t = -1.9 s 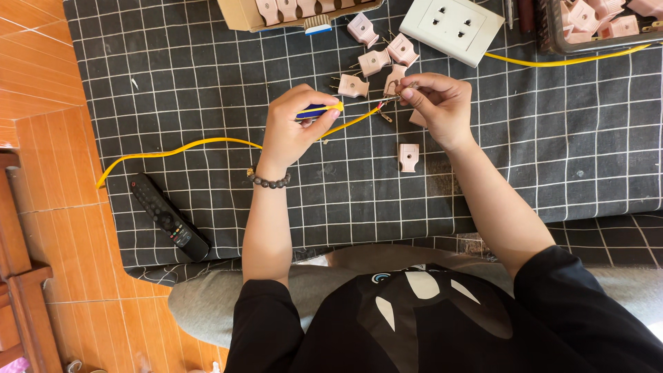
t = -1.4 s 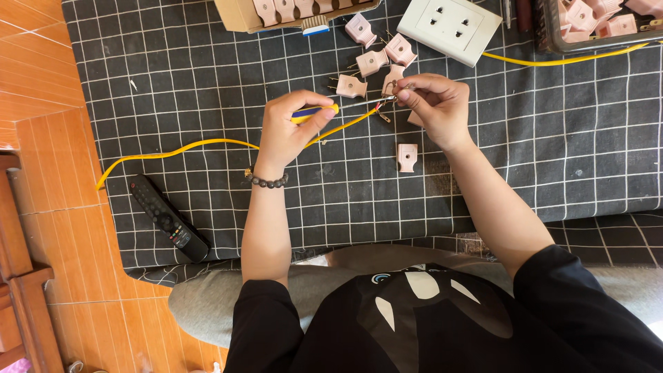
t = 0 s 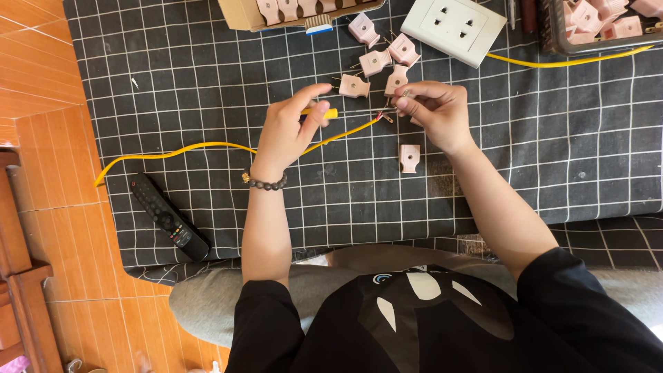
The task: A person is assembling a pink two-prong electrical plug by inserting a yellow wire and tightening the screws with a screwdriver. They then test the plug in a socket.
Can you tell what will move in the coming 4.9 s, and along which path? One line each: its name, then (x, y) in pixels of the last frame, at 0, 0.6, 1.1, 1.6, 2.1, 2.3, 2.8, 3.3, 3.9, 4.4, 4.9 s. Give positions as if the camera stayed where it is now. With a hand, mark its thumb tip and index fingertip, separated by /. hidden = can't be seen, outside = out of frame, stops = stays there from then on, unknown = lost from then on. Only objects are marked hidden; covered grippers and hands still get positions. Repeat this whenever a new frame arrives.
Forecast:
yellow and blue screwdriver: (331, 114) (335, 114) (335, 118) (327, 102) (312, 105) stops
yellow wire: (232, 145) (234, 145) (234, 146) (232, 143) (235, 143) (234, 148) (233, 149) (237, 146) (238, 146) (243, 153) (245, 159)
brass plug prong: (403, 96) (402, 96) (400, 99) (402, 93) (397, 100) (385, 85) (379, 77) (380, 98) (377, 103) (365, 87) (357, 73)
left hand: (325, 105)/(331, 90) (333, 108)/(335, 106) (332, 107)/(335, 104) (324, 101)/(327, 90) (377, 123)/(375, 109) (366, 112)/(369, 103) (356, 104)/(360, 100) (378, 122)/(378, 110) (375, 119)/(377, 117) (378, 115)/(377, 110) (379, 124)/(379, 123)
right hand: (398, 101)/(398, 93) (397, 100)/(398, 93) (394, 105)/(395, 99) (401, 94)/(401, 90) (400, 101)/(401, 91) (441, 66)/(437, 66) (375, 123)/(380, 101) (382, 115)/(381, 110) (384, 121)/(377, 108) (378, 125)/(380, 108) (383, 122)/(380, 115)

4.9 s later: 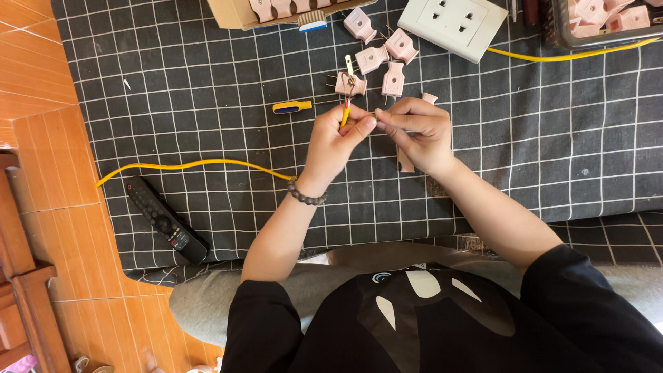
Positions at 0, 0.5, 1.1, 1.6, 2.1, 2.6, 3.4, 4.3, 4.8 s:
yellow and blue screwdriver: (306, 105) (303, 109) (330, 108) (332, 109) (323, 101) (338, 105) (340, 108) (322, 97) (337, 110)
yellow wire: (238, 163) (200, 178) (211, 154) (208, 151) (206, 150) (214, 149) stops
brass plug prong: (350, 73) (295, 64) (326, 86) (320, 89) (294, 101) (323, 118) (325, 120) (326, 124) (326, 126)
brass plug prong: (374, 116) (407, 79) (413, 75) (410, 85) (403, 88) (406, 89) (405, 87) (403, 95) (411, 88)
left hand: (374, 124)/(374, 123) (297, 103)/(293, 93) (318, 114)/(325, 108) (323, 114)/(315, 103) (312, 101)/(305, 101) (330, 113)/(327, 107) (334, 111)/(337, 115) (319, 100)/(316, 93) (333, 115)/(334, 111)
right hand: (378, 122)/(375, 116) (404, 85)/(409, 68) (417, 83)/(415, 67) (411, 89)/(409, 76) (406, 93)/(405, 83) (407, 93)/(399, 79) (408, 92)/(397, 79) (402, 100)/(393, 86) (418, 91)/(403, 79)

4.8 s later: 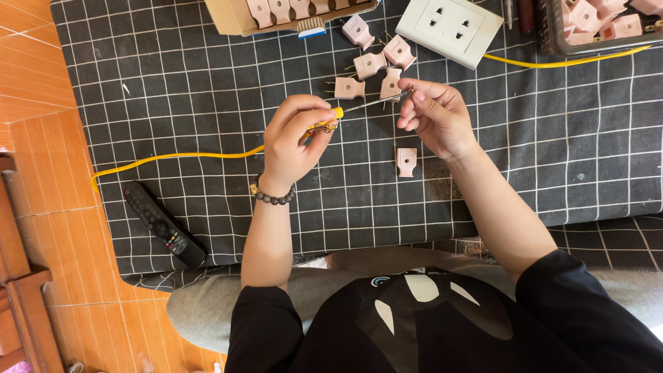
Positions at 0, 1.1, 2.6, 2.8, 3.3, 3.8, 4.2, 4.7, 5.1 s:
yellow and blue screwdriver: (338, 113) (342, 114) (331, 110) (339, 108) (322, 108) (342, 124) (329, 120) stops
yellow wire: (215, 155) (218, 153) (214, 162) (217, 162) (210, 155) (216, 156) (215, 174) (231, 146) (229, 145)
brass plug prong: (326, 128) (330, 129) (323, 85) (333, 101) (283, 86) (330, 104) (319, 93) (373, 132) (367, 126)
brass plug prong: (410, 91) (406, 90) (396, 93) (389, 99) (412, 85) (407, 90) (401, 97) (387, 124) (378, 121)
left hand: (333, 118)/(334, 114) (339, 119)/(340, 113) (322, 99)/(322, 93) (343, 113)/(329, 85) (306, 96)/(306, 97) (337, 112)/(328, 96) (339, 111)/(316, 85) (377, 128)/(378, 127) (370, 121)/(374, 116)
right hand: (417, 94)/(402, 83) (407, 94)/(399, 81) (397, 97)/(390, 85) (390, 104)/(384, 92) (418, 85)/(403, 77) (414, 87)/(400, 83) (408, 91)/(396, 96) (382, 110)/(367, 115) (383, 121)/(367, 113)

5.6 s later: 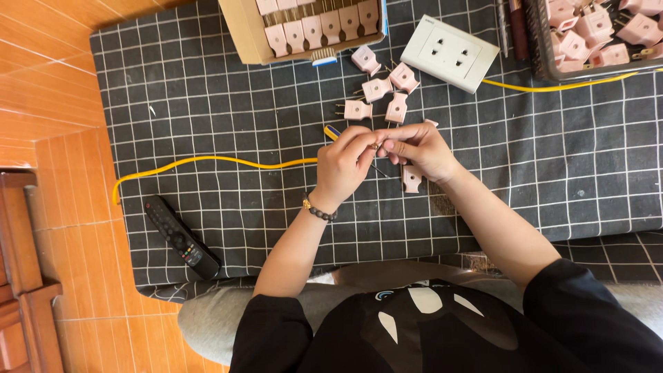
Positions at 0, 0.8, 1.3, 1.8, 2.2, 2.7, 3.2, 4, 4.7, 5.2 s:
brass plug prong: (373, 147) (363, 136) (367, 144) (370, 144) (375, 140) (382, 135) (383, 145) (387, 146) (399, 167) (387, 153)
brass plug prong: (381, 145) (380, 140) (378, 140) (380, 141) (397, 131) (408, 119) (403, 124) (406, 158) (402, 149) (399, 142)
left hand: (374, 141)/(378, 142) (376, 138)/(375, 139) (380, 146)/(377, 143) (382, 144)/(376, 142) (372, 138)/(373, 126) (374, 140)/(368, 125) (370, 142)/(377, 135) (380, 150)/(384, 144) (389, 154)/(395, 142) (377, 143)/(377, 130)
right hand: (384, 146)/(375, 133) (381, 149)/(377, 138) (383, 152)/(379, 141) (381, 152)/(380, 141) (404, 126)/(401, 124) (404, 124)/(399, 119) (401, 127)/(393, 127) (392, 136)/(385, 149) (393, 136)/(389, 151) (395, 147)/(392, 131)

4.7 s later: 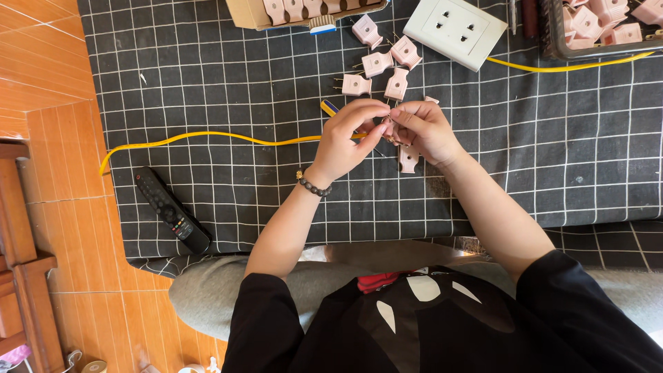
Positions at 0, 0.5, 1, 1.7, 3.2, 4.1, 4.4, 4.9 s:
brass plug prong: (394, 139) (382, 124) (388, 126) (389, 119) (385, 124) (394, 132) (391, 129) (396, 134)
brass plug prong: (398, 123) (395, 115) (387, 112) (398, 111) (386, 115) stops
left hand: (384, 125)/(391, 112) (372, 114)/(373, 99) (382, 118)/(381, 101) (378, 118)/(379, 98) (376, 117)/(378, 110) (379, 122)/(380, 112) (377, 120)/(379, 115) (382, 126)/(383, 125)
right hand: (390, 109)/(385, 125) (391, 120)/(389, 104) (387, 115)/(388, 108) (397, 102)/(393, 96) (384, 117)/(387, 110) (390, 119)/(394, 112) (392, 115)/(397, 109) (390, 111)/(396, 107)

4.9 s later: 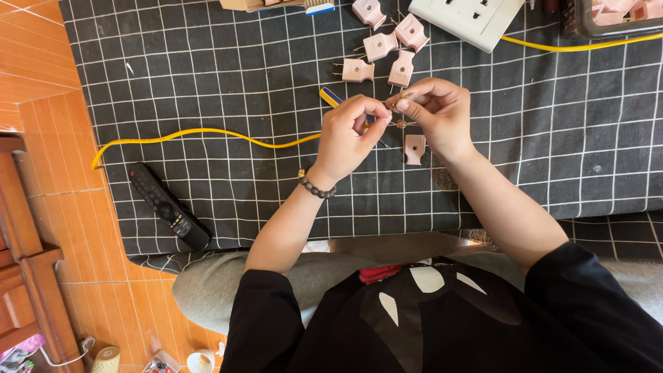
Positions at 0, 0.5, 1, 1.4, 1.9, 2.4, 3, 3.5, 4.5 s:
yellow wire: (240, 136) (238, 139) (236, 141) (228, 143) (228, 145) (231, 144) (237, 145) stops
brass plug prong: (401, 126) (402, 122) (400, 127) (385, 95) (382, 92) (398, 99) (402, 102) (409, 97) (416, 92)
brass plug prong: (395, 105) (393, 101) (389, 107) (369, 81) (364, 78) (382, 83) (385, 88) (391, 90) (403, 88)
pink plug casing half: hidden hidden hidden (430, 100) (440, 87) (418, 90) (405, 96) (396, 100) (404, 102)
left hand: (386, 118)/(386, 117) (384, 108)/(382, 93) (388, 123)/(389, 95) (370, 104)/(364, 71) (364, 99)/(359, 76) (381, 107)/(375, 80) (388, 111)/(379, 79) (391, 110)/(380, 80) (377, 109)/(372, 96)
right hand: (394, 100)/(400, 95) (395, 96)/(396, 92) (395, 101)/(393, 95) (409, 120)/(424, 112) (426, 87)/(424, 81) (393, 101)/(395, 86) (383, 107)/(388, 80) (390, 118)/(371, 95) (401, 92)/(381, 111)

